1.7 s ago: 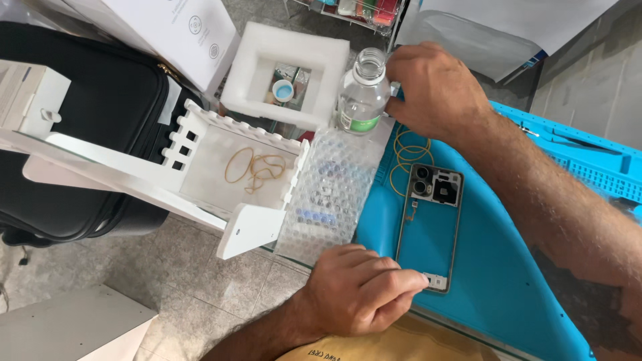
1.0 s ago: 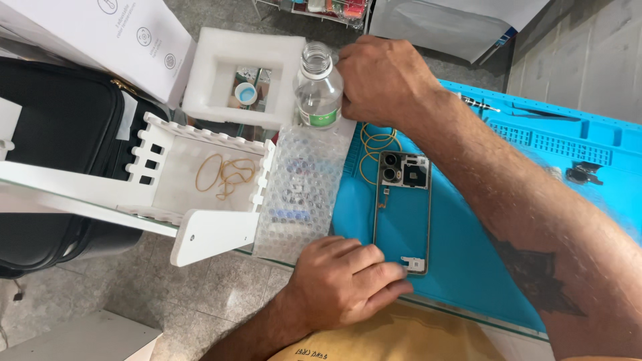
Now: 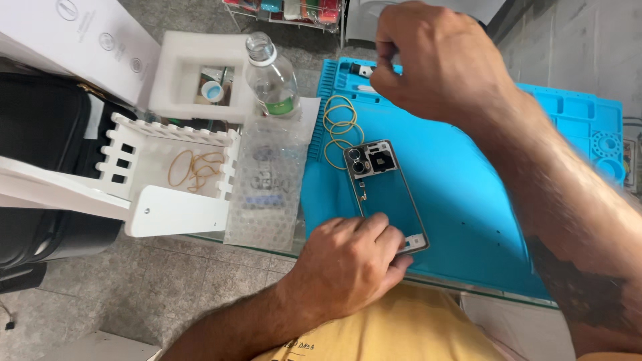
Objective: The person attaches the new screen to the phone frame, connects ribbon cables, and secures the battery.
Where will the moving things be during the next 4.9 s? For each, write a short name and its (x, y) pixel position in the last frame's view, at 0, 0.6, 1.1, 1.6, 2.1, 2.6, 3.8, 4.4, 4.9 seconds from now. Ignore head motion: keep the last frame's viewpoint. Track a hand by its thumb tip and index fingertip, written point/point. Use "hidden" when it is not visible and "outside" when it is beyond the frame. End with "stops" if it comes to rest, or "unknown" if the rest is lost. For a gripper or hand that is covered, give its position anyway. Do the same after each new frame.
silver phone frame with camera lenses: (386, 197) (393, 206) (420, 220) (413, 217) stops
small flat metal scraper bit: hidden (521, 238) (509, 237) (457, 206) (449, 202) (452, 204) (449, 201) stops
left hand: (407, 260)/(386, 256) (359, 190)/(412, 165) (377, 250)/(412, 183) (388, 245)/(406, 174) (388, 244)/(405, 177) stops
right hand: (387, 65)/(397, 66) (525, 244)/(541, 242) (517, 235)/(521, 237) (466, 206)/(469, 210) (458, 201)/(456, 207) (463, 203)/(463, 209) (463, 203)/(459, 207) (459, 198)/(457, 203) (457, 197)/(457, 204)

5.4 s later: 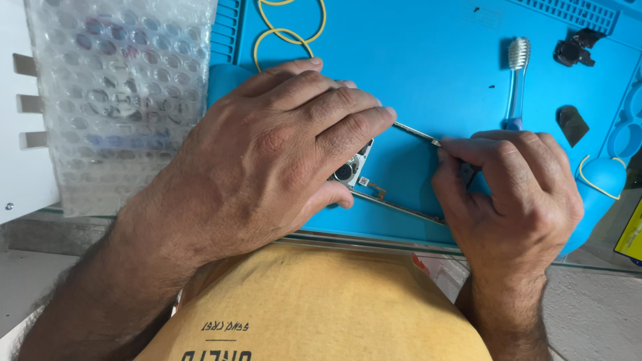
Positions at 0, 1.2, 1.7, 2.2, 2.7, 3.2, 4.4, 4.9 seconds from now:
small flat metal scraper bit: (437, 143) (412, 133) (423, 138) (419, 137) (419, 136) (415, 134) (390, 126) (392, 127)
left hand: (348, 206)/(386, 119) (348, 216)/(385, 102) (349, 214)/(384, 103) (345, 216)/(383, 106) (346, 215)/(383, 105) (346, 217)/(383, 106) (352, 211)/(388, 94) (349, 209)/(386, 93)
right hand: (460, 145)/(453, 157) (426, 133)/(426, 144) (446, 133)/(437, 148) (438, 134)/(432, 144) (435, 134)/(432, 146) (433, 134)/(428, 143) (403, 122)/(404, 129) (412, 118)/(406, 132)

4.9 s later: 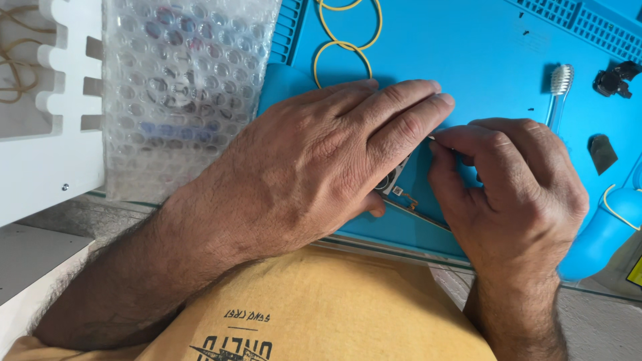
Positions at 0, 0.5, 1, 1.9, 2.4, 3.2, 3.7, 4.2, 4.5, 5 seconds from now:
small flat metal scraper bit: (431, 138) (431, 135) (431, 135) (426, 134) (430, 129) (425, 131) (422, 130) (420, 128) (418, 130) (416, 125)
left hand: (378, 215)/(440, 106) (380, 204)/(442, 107) (379, 214)/(440, 108) (382, 193)/(446, 92) (380, 194)/(442, 91) (376, 213)/(394, 133) (384, 224)/(395, 129) (380, 217)/(393, 130) (379, 223)/(391, 132) (381, 223)/(395, 126)
right hand: (453, 132)/(447, 145) (442, 127)/(442, 141) (444, 128)/(443, 142) (438, 128)/(441, 138) (446, 127)/(445, 139) (445, 128)/(439, 140) (445, 129)/(436, 139) (444, 127)/(435, 137) (442, 129)/(432, 139) (440, 122)/(430, 135)

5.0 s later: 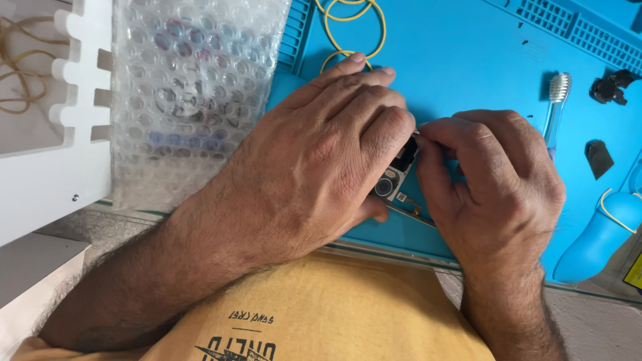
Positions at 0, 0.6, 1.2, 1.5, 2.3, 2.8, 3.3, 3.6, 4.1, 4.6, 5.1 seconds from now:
silver phone frame with camera lenses: (411, 183) (420, 181) (416, 176) (412, 173) (410, 172) (412, 173) (427, 182) stops
small flat metal scraper bit: (417, 131) (443, 146) (482, 213) (483, 210) (482, 211) (481, 207) (483, 207) (487, 218) (508, 219) (399, 284) (368, 277)
left hand: (383, 228)/(398, 134) (402, 221)/(407, 131) (395, 108)/(385, 137) (414, 113)/(406, 127) (409, 119)/(404, 118) (416, 124)/(414, 127) (436, 131)/(454, 138) (462, 136)/(455, 133) (267, 285)/(261, 299) (326, 335)/(319, 309) (366, 291)/(341, 285)
right hand: (440, 129)/(431, 141) (462, 145)/(461, 155) (489, 213)/(494, 218) (494, 210)/(496, 217) (493, 207)/(496, 218) (489, 205)/(497, 211) (492, 204)/(497, 211) (496, 218)/(502, 221) (511, 218)/(531, 225) (420, 300)/(416, 288) (370, 289)/(380, 274)

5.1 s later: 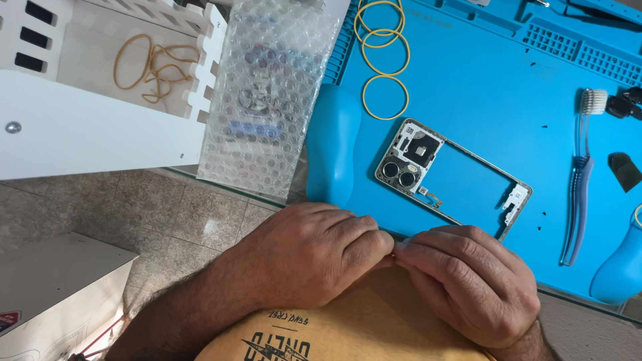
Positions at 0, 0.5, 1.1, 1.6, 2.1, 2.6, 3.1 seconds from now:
silver phone frame with camera lenses: (453, 183) (449, 181) (449, 176) (451, 153) (461, 146) (447, 163) (459, 170)
small flat metal scraper bit: (394, 253) (532, 194) (566, 215) (556, 213) (564, 209) (550, 192) (526, 166)
left hand: (392, 261)/(370, 257) (387, 223)/(432, 138) (419, 135)/(449, 142) (487, 137)/(491, 91) (495, 131)/(558, 86) (484, 205)/(510, 97) (476, 212)/(507, 109)
right hand: (396, 267)/(406, 252) (544, 195)/(552, 197) (574, 212)/(583, 221) (564, 210)/(580, 218) (572, 206)/(584, 221) (549, 190)/(570, 198) (530, 165)/(542, 179)

